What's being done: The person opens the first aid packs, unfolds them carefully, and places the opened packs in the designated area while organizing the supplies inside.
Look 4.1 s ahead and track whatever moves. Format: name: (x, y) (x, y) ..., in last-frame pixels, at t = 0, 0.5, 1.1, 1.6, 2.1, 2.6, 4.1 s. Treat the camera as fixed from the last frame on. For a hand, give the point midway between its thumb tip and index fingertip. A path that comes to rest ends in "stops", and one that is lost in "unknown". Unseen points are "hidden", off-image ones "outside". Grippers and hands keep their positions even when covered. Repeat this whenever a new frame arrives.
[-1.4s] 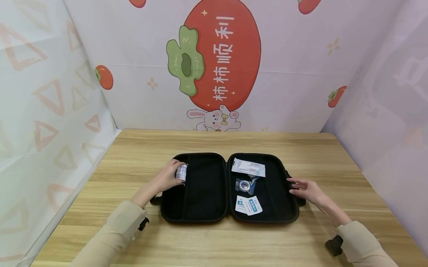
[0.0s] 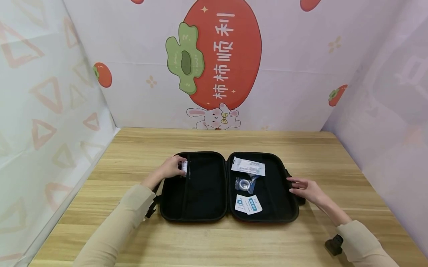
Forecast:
wrapped white bandage roll: (185, 168) (187, 168) (188, 169) (193, 169) (196, 168) stops
left hand: (185, 167) (185, 165) (185, 164) (188, 164) (189, 165) (188, 161) (241, 167)

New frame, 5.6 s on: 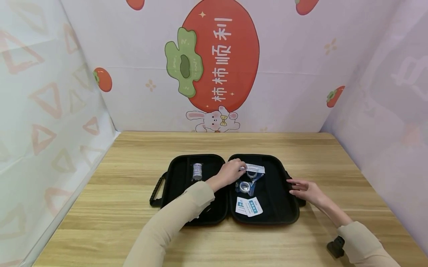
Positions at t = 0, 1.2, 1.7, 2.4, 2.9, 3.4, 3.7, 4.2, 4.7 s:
teal and white gauze packet: (251, 168) (237, 161) (224, 162) (198, 172) (178, 179) (172, 188) (174, 193) (181, 198) (188, 199)
left hand: (247, 171) (231, 161) (217, 163) (190, 174) (169, 180) (163, 188) (166, 191) (173, 196) (179, 197)

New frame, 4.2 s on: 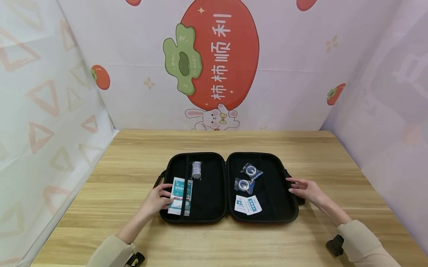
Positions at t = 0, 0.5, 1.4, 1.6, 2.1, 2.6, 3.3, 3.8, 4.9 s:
teal and white gauze packet: (180, 197) (187, 198) (194, 198) (195, 199) stops
left hand: (171, 194) (178, 196) (182, 200) (182, 200) (185, 199) (186, 199) (175, 191) (165, 185) (163, 187)
right hand: (290, 184) (290, 184) (290, 184) (290, 184) (290, 184) (290, 184) (282, 172) (266, 168) (250, 171)

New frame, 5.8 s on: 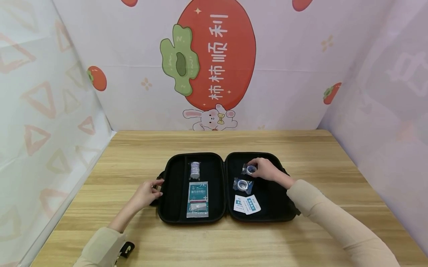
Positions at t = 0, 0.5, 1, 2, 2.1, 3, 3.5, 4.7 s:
tape roll in blue wrapper: (251, 169) (256, 166) (266, 163) (270, 164) (270, 164) (264, 166) (260, 167) hidden
right hand: (250, 170) (256, 167) (266, 164) (270, 165) (270, 165) (265, 164) (265, 167) unknown

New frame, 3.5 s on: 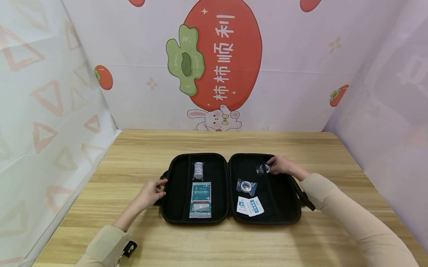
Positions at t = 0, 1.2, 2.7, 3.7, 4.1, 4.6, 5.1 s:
tape roll in blue wrapper: (264, 169) hidden (256, 165) stops

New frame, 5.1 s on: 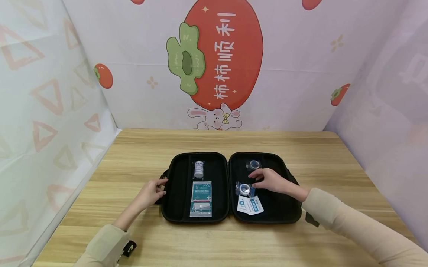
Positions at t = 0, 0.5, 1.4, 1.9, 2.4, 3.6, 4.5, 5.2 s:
tape roll in blue wrapper: (245, 189) (245, 189) (249, 188) (259, 182) (270, 179) (278, 177) (269, 177) (262, 177)
right hand: (252, 183) (247, 190) (249, 190) (260, 183) (272, 180) (281, 177) (271, 178) (268, 176)

